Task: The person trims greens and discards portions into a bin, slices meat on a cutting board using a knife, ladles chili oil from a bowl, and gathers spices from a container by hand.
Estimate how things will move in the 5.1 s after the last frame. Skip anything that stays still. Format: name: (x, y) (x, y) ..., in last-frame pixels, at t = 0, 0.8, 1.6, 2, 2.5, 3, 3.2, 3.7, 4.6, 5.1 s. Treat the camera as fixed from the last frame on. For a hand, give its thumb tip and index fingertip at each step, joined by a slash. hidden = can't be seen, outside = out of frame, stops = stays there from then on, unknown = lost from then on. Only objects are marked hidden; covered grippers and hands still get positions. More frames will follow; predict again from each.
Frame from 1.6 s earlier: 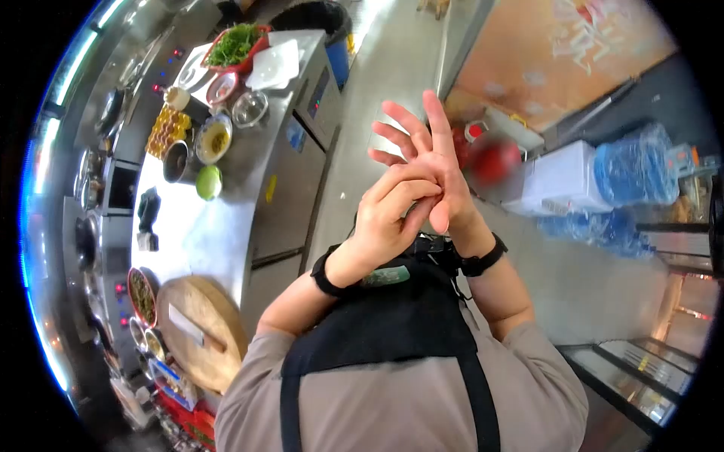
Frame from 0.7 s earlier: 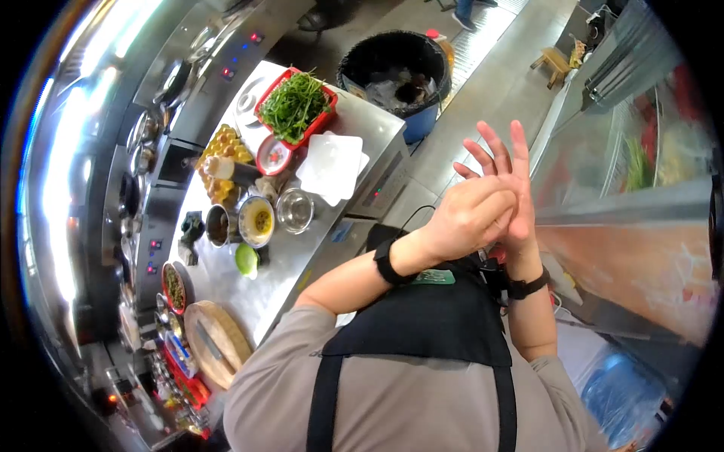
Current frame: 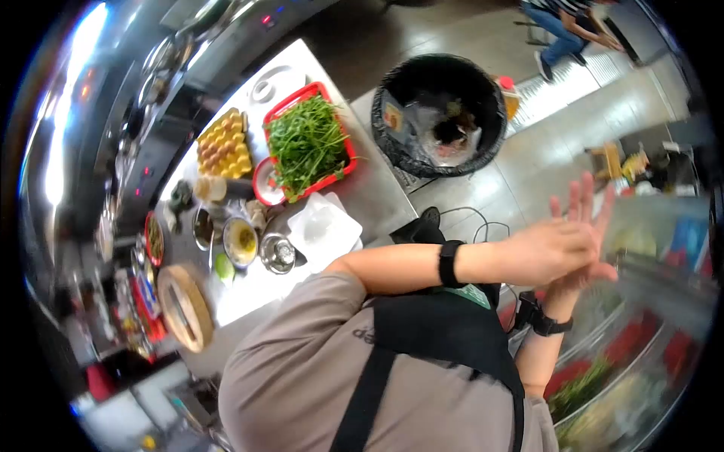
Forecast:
sprig of greens: hidden hidden hidden (322, 149) (259, 128) (336, 140) hidden hidden hidden hidden
left hand: (578, 261)/(589, 252) (377, 167)/(373, 164) (303, 164)/(301, 163) (316, 167)/(315, 168) (317, 171)/(317, 170) (317, 174)/(315, 172) (314, 174)/(308, 170) (386, 117)/(387, 108) (626, 97)/(627, 96) (588, 47)/(584, 44)
right hand: (618, 284)/(608, 187) (462, 119)/(471, 127) (352, 157)/(357, 155) (328, 147)/(331, 147) (255, 120)/(256, 123) (349, 137)/(338, 130) (407, 132)/(414, 132) (477, 122)/(487, 129) (649, 112)/(646, 121) (636, 144)/(637, 143)

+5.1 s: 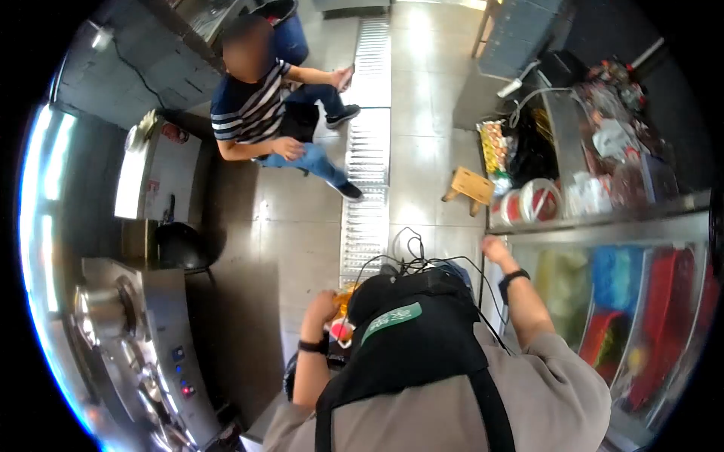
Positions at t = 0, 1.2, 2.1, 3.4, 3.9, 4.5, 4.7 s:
left hand: (339, 302)/(334, 294) (364, 82)/(364, 87) outside outside outside outside outside
right hand: (483, 250)/(483, 248) (454, 57)/(455, 59) outside outside outside outside outside

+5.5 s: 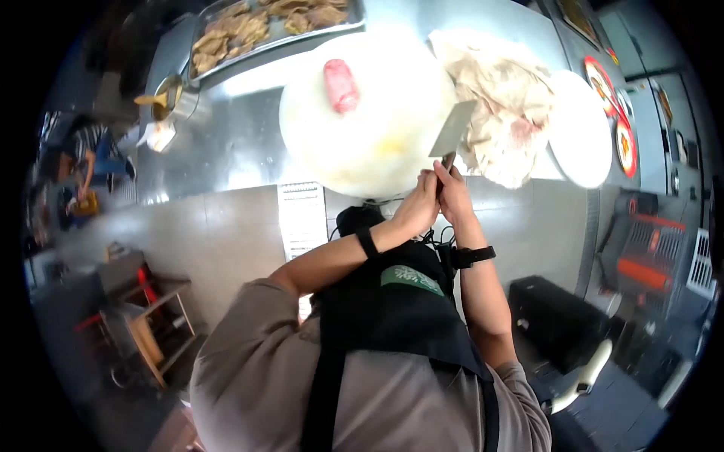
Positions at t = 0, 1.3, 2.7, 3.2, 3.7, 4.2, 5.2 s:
cleaver with dark wooden handle: (451, 136) (426, 103) (436, 106) (433, 103) (431, 104) (432, 106) (437, 104)
pink ham sausage: (340, 86) (367, 58) (373, 72) stops
metal tray of cooked meat: (271, 25) (271, 25) (273, 20) (276, 19) (273, 31) (272, 39) (272, 39)
left hand: (438, 195)/(435, 177) (393, 55)/(373, 37) (229, 57)/(227, 55) (242, 56)/(243, 55) (237, 91)/(235, 81) (232, 102)/(234, 95) (228, 105)/(228, 102)
right hand: (441, 167)/(436, 165) (463, 128)/(464, 120) (414, 131)/(422, 125) stops

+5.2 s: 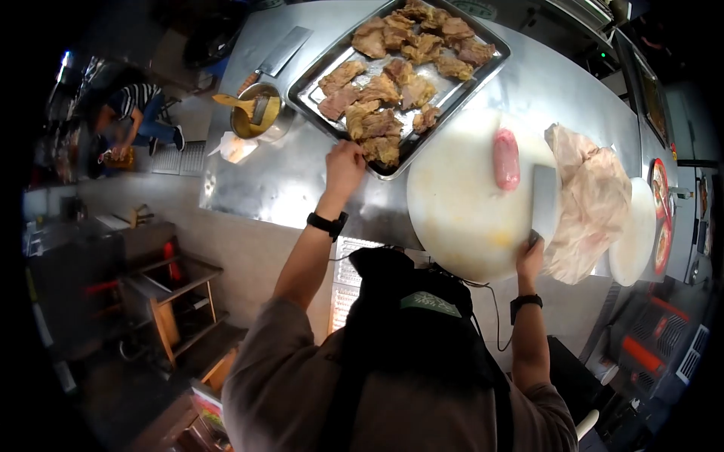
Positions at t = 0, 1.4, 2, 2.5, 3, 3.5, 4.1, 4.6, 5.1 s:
cleaver with dark wooden handle: (543, 205) (545, 206) (552, 212) (549, 238) (545, 233) (541, 231) (544, 239) (528, 229) (547, 237)
left hand: (361, 158)/(361, 153) (381, 151)/(382, 143) (433, 232)/(437, 221) (436, 239)/(440, 228) stops
right hand: (528, 241)/(535, 235) (530, 242)/(537, 238) (535, 247)/(540, 244) (539, 265)/(530, 266) (531, 264)/(526, 269) (529, 262)/(525, 267) (536, 267)/(525, 265) (506, 272)/(517, 270) (537, 273)/(528, 270)

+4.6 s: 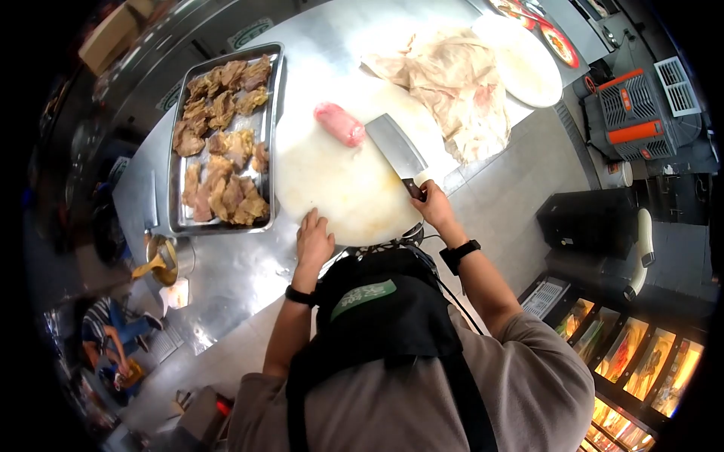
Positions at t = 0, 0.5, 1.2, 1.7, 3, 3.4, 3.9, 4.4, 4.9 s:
cleaver with dark wooden handle: (398, 151) (415, 141) (399, 144) (417, 134) (400, 147) (402, 147) (419, 136) (430, 152) (426, 148)
left hand: (331, 235)/(325, 222) (332, 234)/(326, 222) (332, 234)/(326, 223) (333, 233)/(327, 221) (337, 236)/(330, 224) (340, 241)/(332, 228) (349, 246)/(340, 233) (357, 243)/(344, 226) (357, 242)/(342, 224)
right hand: (415, 199)/(425, 189) (437, 174)/(428, 180) (427, 197)/(434, 182) (440, 188)/(443, 184) (440, 200)/(445, 194) (436, 204)/(442, 197) (445, 194)/(449, 185) (454, 208)/(458, 201) (455, 204)/(459, 198)

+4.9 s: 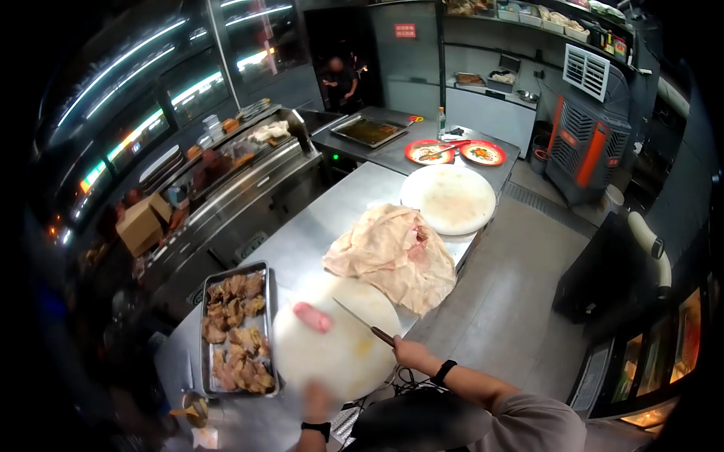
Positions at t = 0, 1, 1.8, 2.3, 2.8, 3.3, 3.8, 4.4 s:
cleaver with dark wooden handle: (359, 319) (369, 317) (364, 315) (367, 317) (368, 320) (361, 320) (359, 317) (377, 329)
left hand: (333, 394)/(321, 384) (366, 397)/(336, 385) unknown
right hand: (396, 350)/(399, 344) (409, 343)/(411, 339) (402, 343)/(406, 338) (409, 345)/(410, 341) (410, 347)/(410, 344) (403, 347)/(402, 343) (391, 349)/(392, 346) (445, 391)/(446, 386)

